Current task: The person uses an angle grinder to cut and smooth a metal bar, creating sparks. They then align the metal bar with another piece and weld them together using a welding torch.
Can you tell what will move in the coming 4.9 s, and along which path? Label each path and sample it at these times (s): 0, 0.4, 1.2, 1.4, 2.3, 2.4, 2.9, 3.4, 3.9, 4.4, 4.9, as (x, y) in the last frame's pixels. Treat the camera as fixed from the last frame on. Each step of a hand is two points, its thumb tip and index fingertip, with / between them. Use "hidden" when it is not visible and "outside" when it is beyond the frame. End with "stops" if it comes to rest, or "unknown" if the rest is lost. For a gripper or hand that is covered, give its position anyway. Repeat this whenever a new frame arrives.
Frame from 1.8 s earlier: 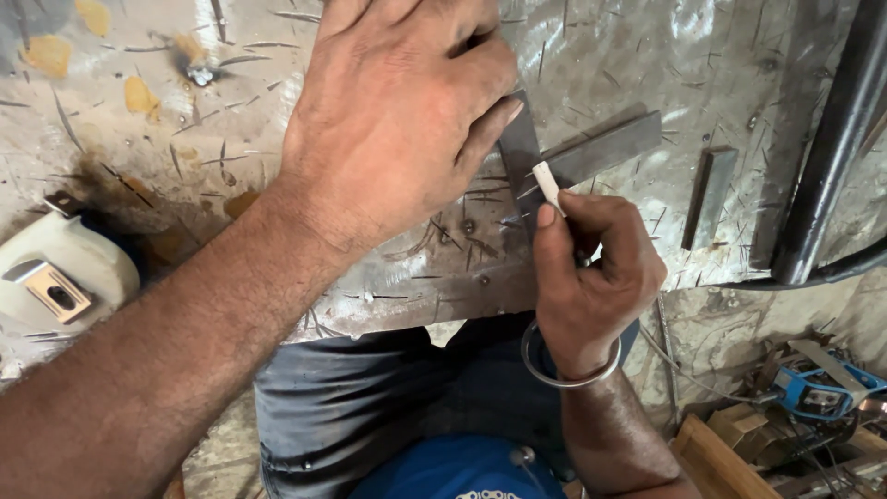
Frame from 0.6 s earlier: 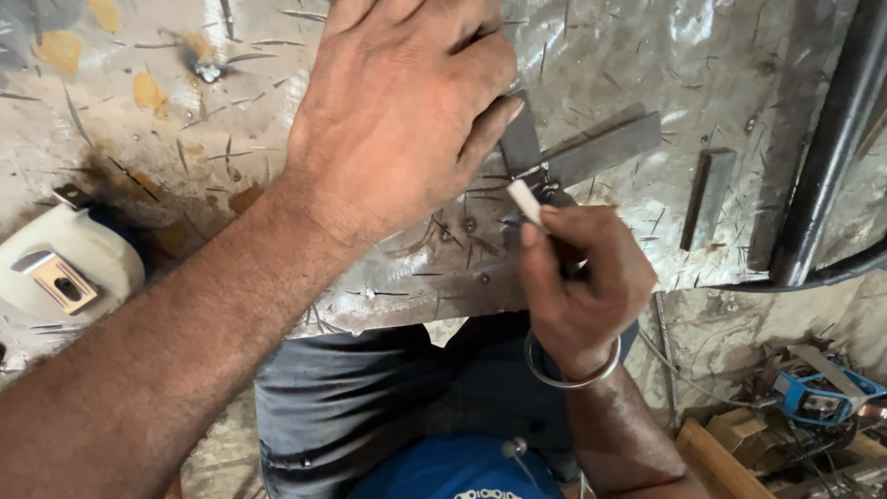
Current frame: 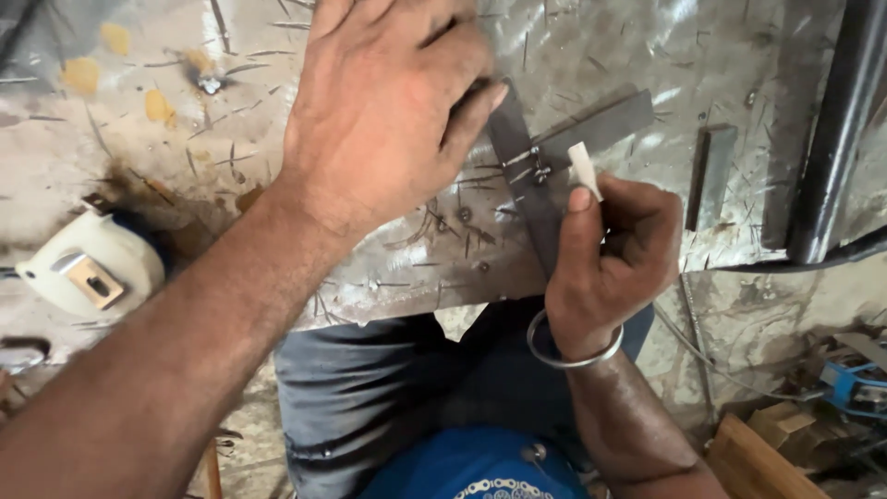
white chalk stick: (583, 169) (652, 171) (684, 162) (702, 158) hidden hidden hidden hidden hidden hidden hidden
long flat steel bar with welded side arm: (525, 169) (522, 160) (592, 155) (606, 153) (564, 168) (542, 152) (555, 164) (550, 159) (541, 151) (541, 115) (540, 78)
short flat steel bar: (711, 177) (711, 177) hidden hidden hidden hidden hidden (571, 214) (543, 206) (548, 153) (542, 145)
left hand: (487, 98)/(463, 86) (466, 142)/(515, 80) (542, 179)/(466, 125) (554, 178)/(486, 128) (520, 229)/(473, 187) (500, 223)/(471, 174) (492, 208)/(472, 172) (486, 205)/(485, 159) (473, 199)/(488, 155) unknown
right hand: (583, 192)/(598, 193) (661, 193)/(669, 192) (675, 209)/(682, 185) (696, 203)/(699, 176) (663, 172)/(680, 151) (632, 160)/(650, 128) (756, 132)/(740, 131) (568, 236)/(602, 229) (530, 232)/(568, 221) (536, 185)/(578, 180) (531, 181)/(568, 171)

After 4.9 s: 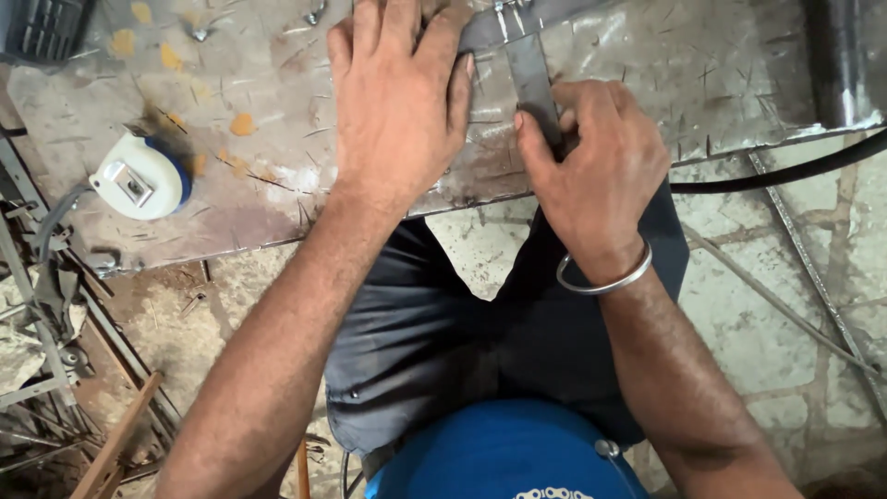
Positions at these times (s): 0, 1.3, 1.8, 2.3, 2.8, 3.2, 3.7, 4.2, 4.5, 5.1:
left hand: (461, 69)/(459, 13) (464, 86)/(471, 51) (458, 59)/(440, 27) (456, 53)/(430, 21) (452, 60)/(428, 26) (450, 65)/(418, 22) stops
right hand: (528, 123)/(559, 103) (535, 78)/(547, 28) (544, 74)/(580, 42) (555, 66)/(586, 43) (514, 100)/(559, 83) (506, 106)/(547, 55) (487, 118)/(516, 53) (513, 121)/(563, 59) stops

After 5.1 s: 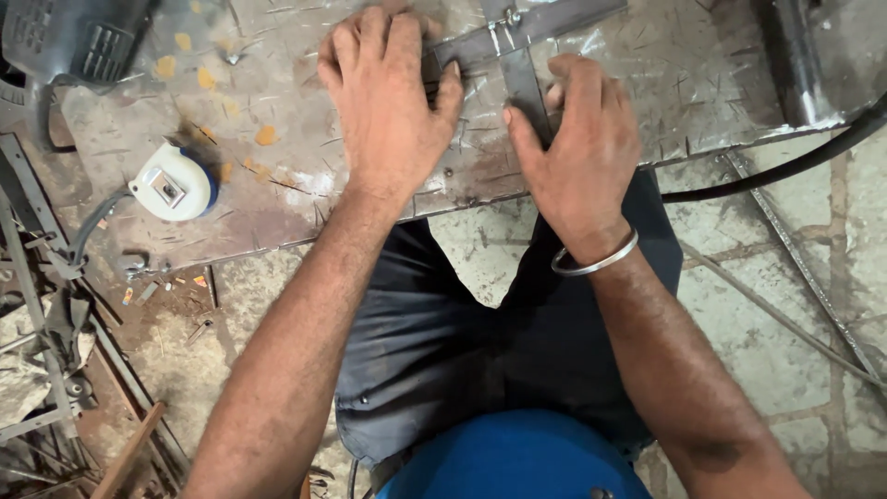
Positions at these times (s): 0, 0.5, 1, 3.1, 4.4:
long flat steel bar with welded side arm: (503, 37) (501, 40) (503, 39) (495, 55) (489, 53)
black welding torch with cable: hidden hidden hidden (768, 187) (594, 228)
left hand: (452, 71)/(426, 34) (452, 73)/(426, 35) (453, 75)/(426, 34) (449, 82)/(416, 32) (445, 79)/(406, 31)
right hand: (512, 116)/(554, 63) (512, 114)/(550, 67) (550, 104)/(607, 68) outside/(822, 164) (688, 203)/(671, 242)

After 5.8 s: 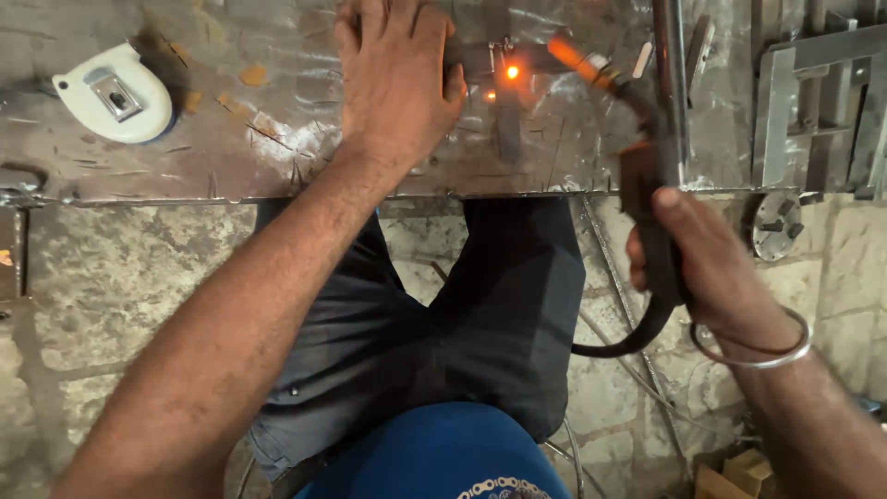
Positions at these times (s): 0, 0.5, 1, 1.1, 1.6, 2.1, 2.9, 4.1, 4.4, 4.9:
long flat steel bar with welded side arm: (500, 58) (504, 47) (520, 48) (521, 47) (524, 46) (589, 59) (580, 38) outside (738, 62) outside
short flat steel bar: (509, 118) (509, 118) (509, 118) (509, 118) (497, 98) (540, 90) (479, 50) (493, 12) (463, 134) (748, 162)
black welding torch with cable: (649, 187) (818, 60) outside outside stops
steel L-shaped try square: (778, 83) (778, 83) (778, 83) (778, 83) (778, 83) (778, 83) (778, 83) (783, 24) outside (797, 245)
left hand: (454, 71)/(440, 29) (453, 64)/(434, 26) (449, 41)/(444, 14) (448, 39)/(443, 13) (414, 43)/(403, 18) (448, 188)/(451, 186) (571, 160)/(564, 145) (648, 220)/(633, 193) (684, 265)/(649, 237) (782, 324)/(731, 297)
right hand: (667, 194)/(635, 221) (788, 52)/(756, 70) (698, 90)/(716, 77) (615, 87)/(635, 52) (556, 98)/(575, 75) (631, 119)/(615, 122) (608, 160)/(556, 180) (754, 66)/(769, 79) (842, 106)/(834, 113) (724, 318)/(710, 252)

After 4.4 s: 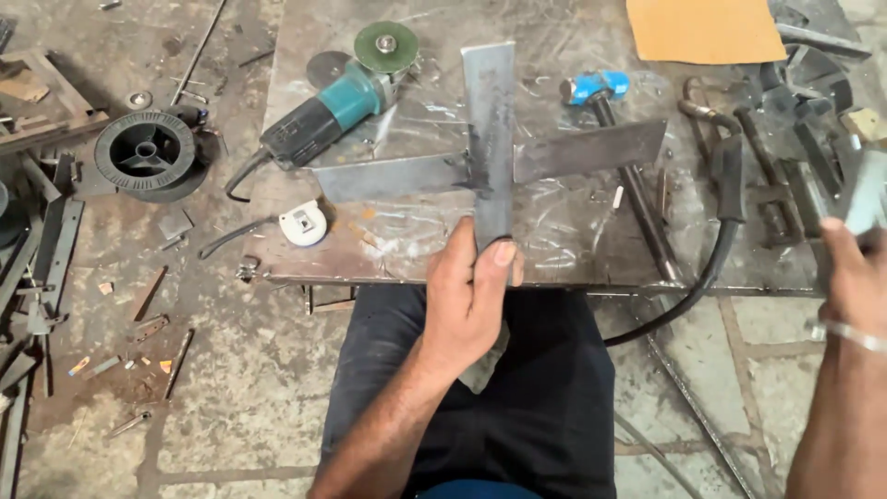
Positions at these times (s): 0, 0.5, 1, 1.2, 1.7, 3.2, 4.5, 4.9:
long flat steel bar with welded side arm: (491, 166) (551, 178) (572, 218) (580, 230) (582, 233) (486, 184) (517, 194) (518, 194)
short flat steel bar: (391, 177) (448, 174) (450, 206) (454, 214) (456, 216) (471, 163) (493, 163) (494, 163)
steel L-shaped try square: (866, 191) (660, 275) (640, 286) (649, 288) (648, 288) (632, 280) (566, 235) (564, 235)
left hand: (508, 244)/(504, 243) (552, 262)/(543, 264) (577, 296)/(558, 286) (583, 303)/(560, 293) (584, 308)/(565, 291) (510, 220)/(497, 215) (521, 231)/(500, 215) (520, 231)/(501, 214)
right hand: (814, 241)/(820, 249) (613, 324)/(607, 291) (569, 354)/(590, 298) (574, 354)/(599, 292) (574, 356)/(596, 299) (605, 317)/(609, 312) (571, 283)/(603, 259) (572, 282)/(603, 255)

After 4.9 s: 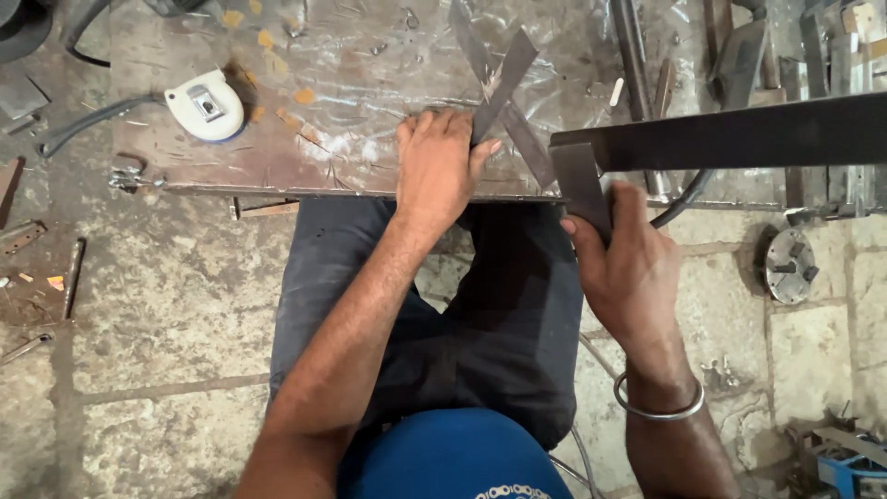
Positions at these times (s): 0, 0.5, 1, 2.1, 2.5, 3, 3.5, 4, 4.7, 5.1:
long flat steel bar with welded side arm: (499, 94) (494, 86) (494, 88) (509, 45) (589, 97) (602, 146) (602, 151) (548, 162) (486, 49) (499, 84)
short flat steel bar: (470, 44) (464, 42) (462, 42) (439, 6) (472, 67) (475, 121) (473, 126) (433, 140) (468, 16) (475, 28)
steel L-shaped try square: (577, 162) (579, 146) (608, 140) (659, 172) (604, 194) (614, 212) (614, 216) (585, 229) (660, 210) (626, 206)
left hand: (499, 145)/(474, 119) (500, 142)/(471, 124) (497, 140)/(468, 125) (498, 123)/(473, 139) (575, 194)/(562, 176) (590, 238)/(571, 204) (592, 243)/(576, 215) (561, 248)/(543, 243) (505, 113)/(486, 104) (486, 139)/(472, 104)
right hand: (570, 218)/(612, 187) (572, 206)/(615, 176) (581, 202)/(631, 171) (619, 224)/(629, 209) (570, 265)/(579, 215) (571, 287)/(582, 244) (571, 293)/(582, 249) (562, 299)/(572, 253) (607, 259)/(615, 240) (589, 247)/(596, 230)

